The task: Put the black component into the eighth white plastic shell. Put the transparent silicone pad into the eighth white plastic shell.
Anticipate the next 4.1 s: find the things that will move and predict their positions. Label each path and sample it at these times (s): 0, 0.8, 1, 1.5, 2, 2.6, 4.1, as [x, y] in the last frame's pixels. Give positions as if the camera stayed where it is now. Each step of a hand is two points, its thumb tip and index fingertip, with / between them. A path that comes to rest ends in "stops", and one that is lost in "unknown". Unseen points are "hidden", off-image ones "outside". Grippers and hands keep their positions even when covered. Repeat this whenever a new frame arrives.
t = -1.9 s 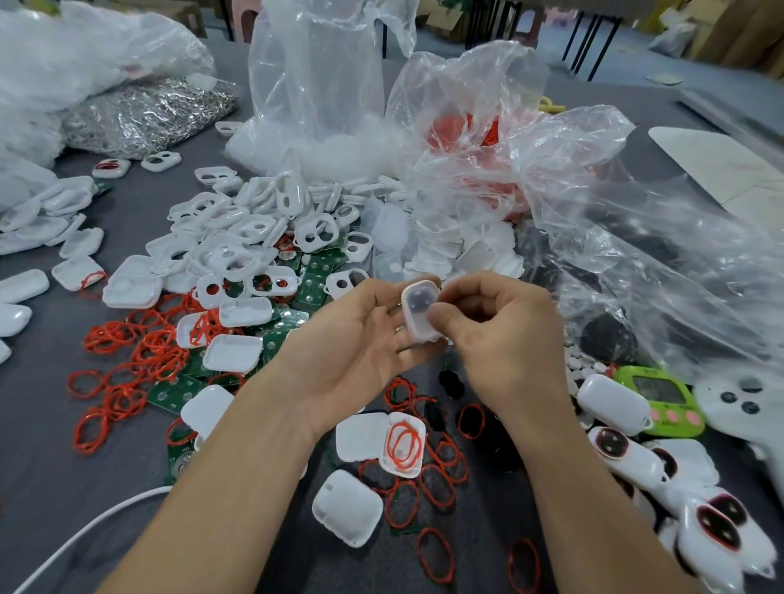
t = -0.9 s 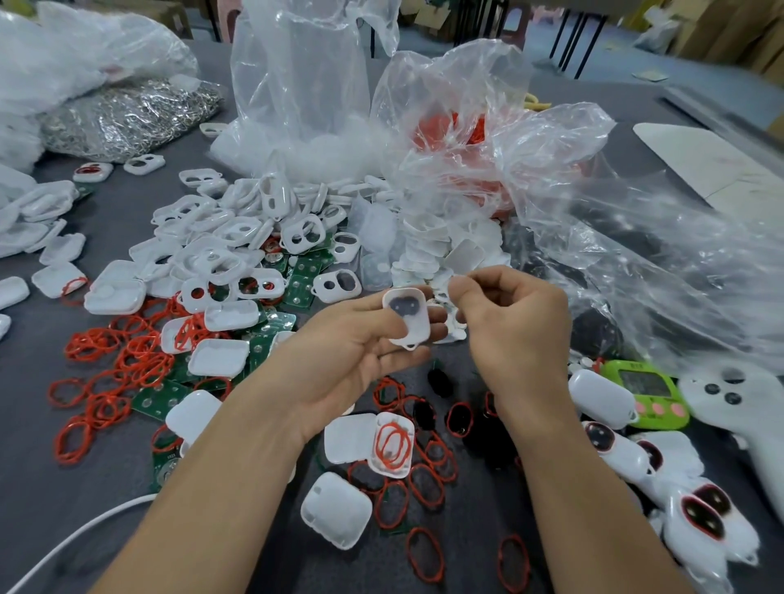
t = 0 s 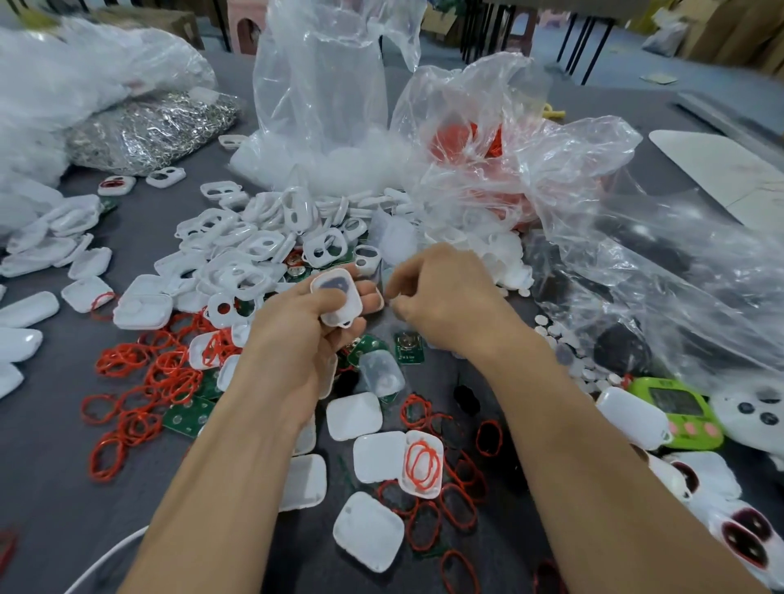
white plastic front shell: [336, 298] [372, 312] [395, 320] [405, 320] [413, 329] [421, 353] [420, 354]
transparent silicone pad: [336, 295] [372, 311] [395, 319] [405, 318] [413, 328] hidden hidden
green circuit board: hidden [452, 302] [458, 304] [465, 322] [484, 313] [423, 347] [421, 351]
left hand: [342, 302]/[360, 274] [376, 317]/[395, 295] [389, 315]/[415, 299] [392, 296]/[419, 297] [371, 268]/[432, 305] [398, 275]/[462, 324] [401, 276]/[472, 323]
right hand: [401, 297]/[386, 299] [457, 298]/[447, 288] [467, 312]/[455, 284] [476, 330]/[461, 301] [480, 298]/[475, 295] [432, 321]/[427, 322] [416, 331]/[408, 322]

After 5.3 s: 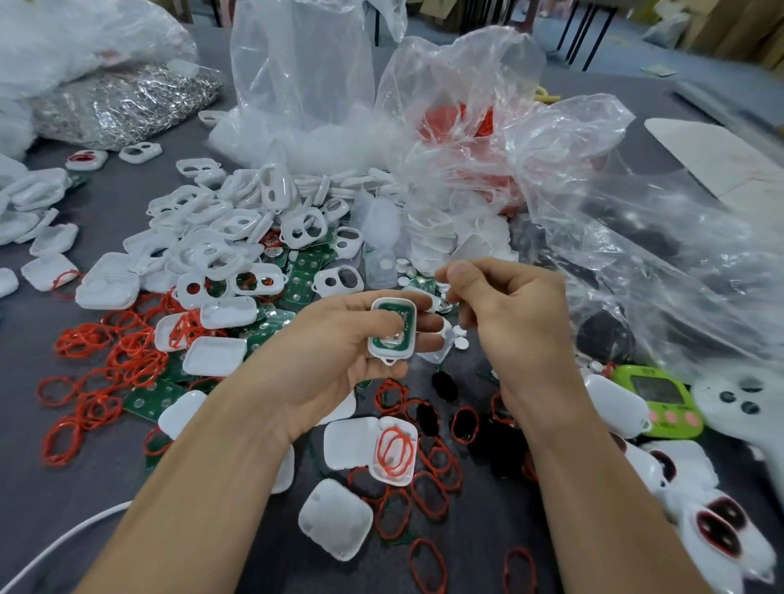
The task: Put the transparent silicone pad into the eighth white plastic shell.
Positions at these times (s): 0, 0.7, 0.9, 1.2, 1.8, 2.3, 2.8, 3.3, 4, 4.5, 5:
white plastic front shell: [392, 328] [391, 320] [392, 321] [391, 323] [398, 334] [398, 334] [398, 334] [398, 335] [401, 335] [380, 314] [336, 289]
green circuit board: [393, 327] [391, 323] [392, 322] [392, 324] [400, 333] [400, 331] [400, 332] [401, 332] [402, 333] [380, 311] [336, 285]
left hand: [400, 328]/[430, 307] [390, 302]/[428, 295] [388, 298]/[426, 294] [374, 272]/[424, 297] [386, 268]/[438, 307] [385, 267]/[438, 307] [387, 267]/[440, 310] [388, 269]/[439, 311] [390, 268]/[438, 310] [390, 318]/[416, 292] [349, 291]/[367, 261]
right hand: [451, 262]/[439, 277] [386, 332]/[397, 297] [387, 335]/[388, 288] [405, 322]/[409, 317] [411, 311]/[411, 317] [409, 304]/[408, 308] [409, 303]/[409, 309] [410, 304]/[411, 310] [406, 310]/[412, 309] [480, 259]/[470, 271] [460, 285]/[436, 280]

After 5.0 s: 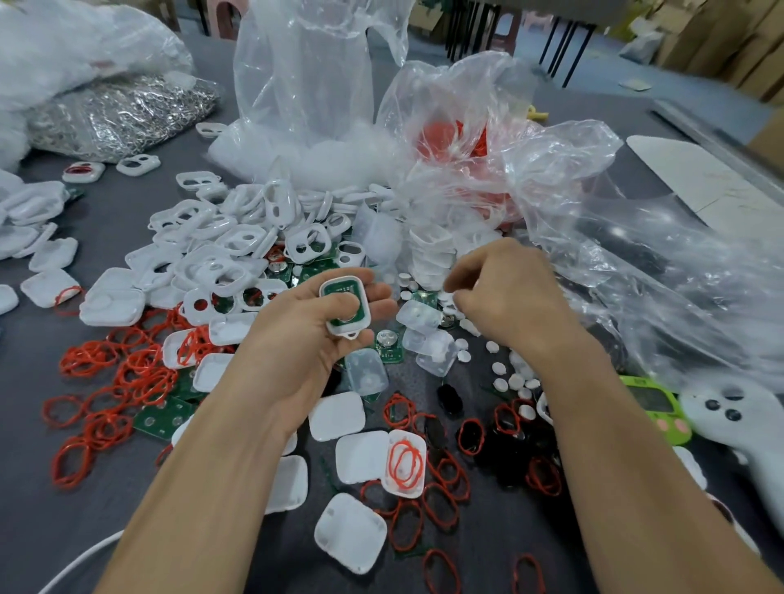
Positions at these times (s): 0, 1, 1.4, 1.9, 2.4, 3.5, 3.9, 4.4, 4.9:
white plastic front shell: [344, 305] [322, 300] [331, 305] [372, 323] [385, 338] [389, 347] [397, 345] [410, 337] [423, 338]
green circuit board: [344, 301] [322, 296] [331, 301] [372, 321] [385, 335] hidden hidden hidden hidden
white plastic back cover: [337, 415] [335, 419] [385, 342] [442, 308] [427, 323] [387, 351] [395, 347] [410, 339] [426, 340]
left hand: [357, 307]/[375, 278] [329, 304]/[350, 272] [340, 309]/[360, 278] [378, 305]/[402, 298] [371, 273]/[413, 313] [390, 303]/[424, 321] [392, 348]/[430, 328] [404, 340]/[441, 302] [411, 320]/[428, 308]
right hand: [462, 299]/[439, 295] [360, 392]/[340, 388] [402, 350]/[391, 314] [445, 310]/[424, 292] [432, 312]/[429, 292] [397, 324]/[384, 312] [411, 311]/[412, 307] [423, 310]/[414, 313] [438, 306]/[427, 305]

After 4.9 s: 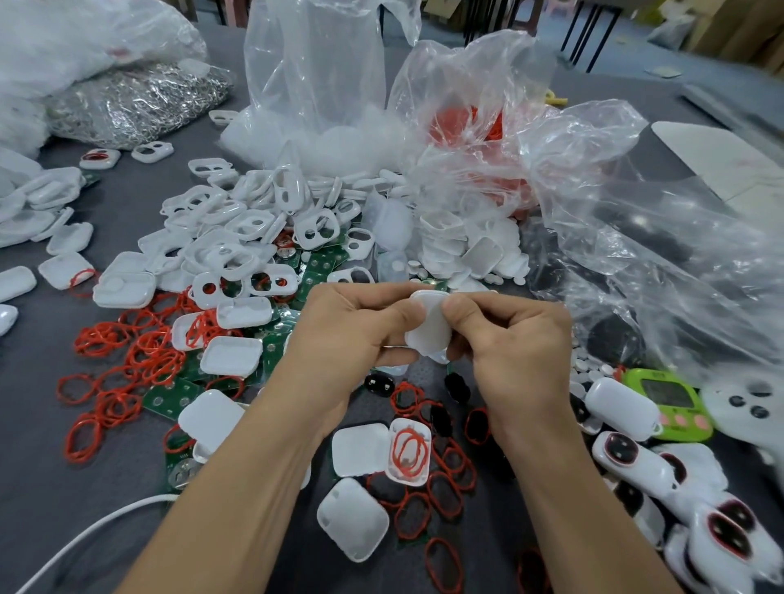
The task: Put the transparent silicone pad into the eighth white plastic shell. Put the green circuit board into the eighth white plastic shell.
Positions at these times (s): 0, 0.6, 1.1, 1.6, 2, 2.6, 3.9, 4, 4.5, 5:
white plastic front shell: [430, 325] [419, 330] [433, 327] [424, 319] [427, 324] [413, 308] [425, 299] [434, 294] [424, 306] [416, 330]
white plastic back cover: [430, 323] [419, 330] [433, 325] [424, 318] [427, 323] [413, 307] hidden hidden hidden [415, 333]
left hand: [418, 306]/[435, 293] [411, 308]/[422, 293] [420, 324]/[434, 303] [409, 315]/[426, 296] [422, 307]/[433, 283] [429, 305]/[421, 287] [426, 324]/[441, 274] [435, 318]/[430, 260] [425, 318]/[426, 295] [402, 337]/[427, 317]
right hand: [445, 292]/[435, 290] [433, 300]/[417, 305] [444, 299]/[429, 301] [434, 321]/[416, 296] [436, 323]/[426, 293] [432, 303]/[422, 289] [425, 306]/[428, 270] [429, 306]/[436, 266] [429, 313]/[428, 290] [416, 350]/[423, 332]

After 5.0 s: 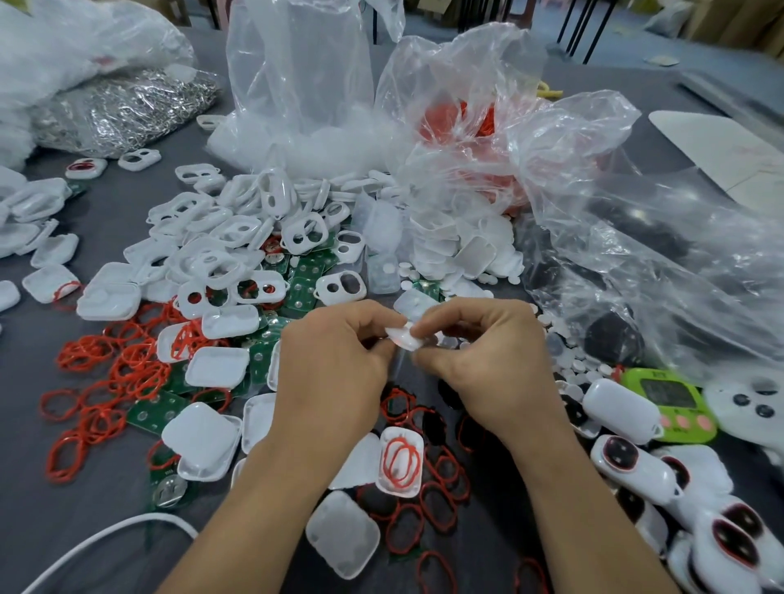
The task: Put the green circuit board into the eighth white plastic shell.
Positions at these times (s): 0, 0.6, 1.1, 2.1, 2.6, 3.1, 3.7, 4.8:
white plastic front shell: [405, 336] [409, 315] [413, 307] [415, 328] [417, 337] [408, 326] [422, 335] [404, 326]
white plastic back cover: [405, 338] [405, 316] [415, 301] hidden hidden hidden hidden hidden
left hand: [393, 342]/[416, 322] [420, 329]/[413, 291] [410, 328]/[410, 293] [406, 318]/[414, 292] [402, 326]/[426, 302] [408, 308]/[424, 290] [420, 319]/[452, 305] [394, 324]/[383, 321]
right hand: [407, 355]/[412, 337] [396, 346]/[415, 308] [414, 315]/[406, 286] [412, 352]/[405, 324] [413, 339]/[410, 334] [409, 336]/[397, 321] [422, 332]/[412, 332] [411, 331]/[423, 327]

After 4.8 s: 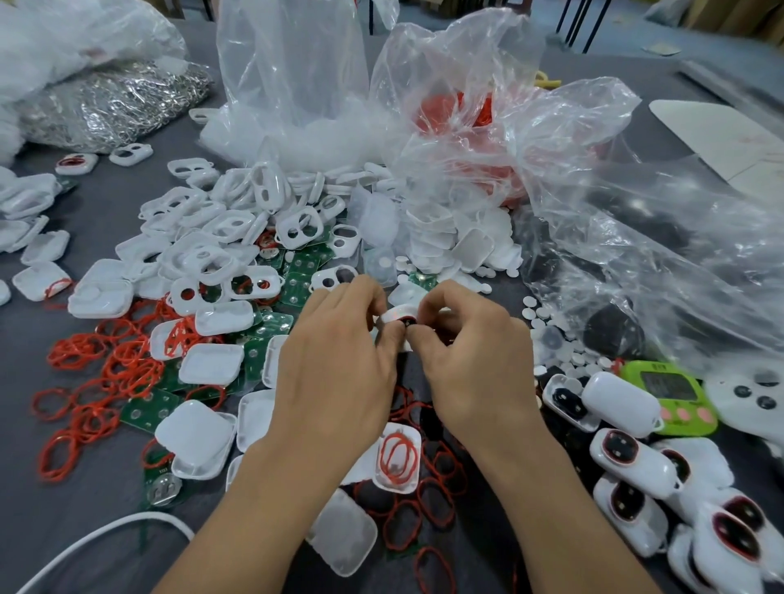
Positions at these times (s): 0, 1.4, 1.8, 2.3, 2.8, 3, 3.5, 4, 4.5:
white plastic front shell: [401, 321] [402, 337] [402, 337] [419, 317] [420, 323] [421, 325] [414, 328] [419, 316] [409, 328]
left hand: [391, 319]/[379, 316] [391, 325]/[395, 326] [389, 325]/[391, 322] [400, 306]/[412, 311] [408, 316]/[408, 323] [411, 316]/[409, 324] [414, 322]/[398, 337] [420, 318]/[417, 312] [409, 320]/[403, 331]
right hand: [407, 325]/[419, 321] [419, 355]/[406, 327] [407, 345]/[399, 328] [415, 314]/[409, 303] [415, 322]/[407, 306] [414, 324]/[408, 311] [411, 360]/[386, 294] [413, 346]/[398, 299] [415, 349]/[388, 319]

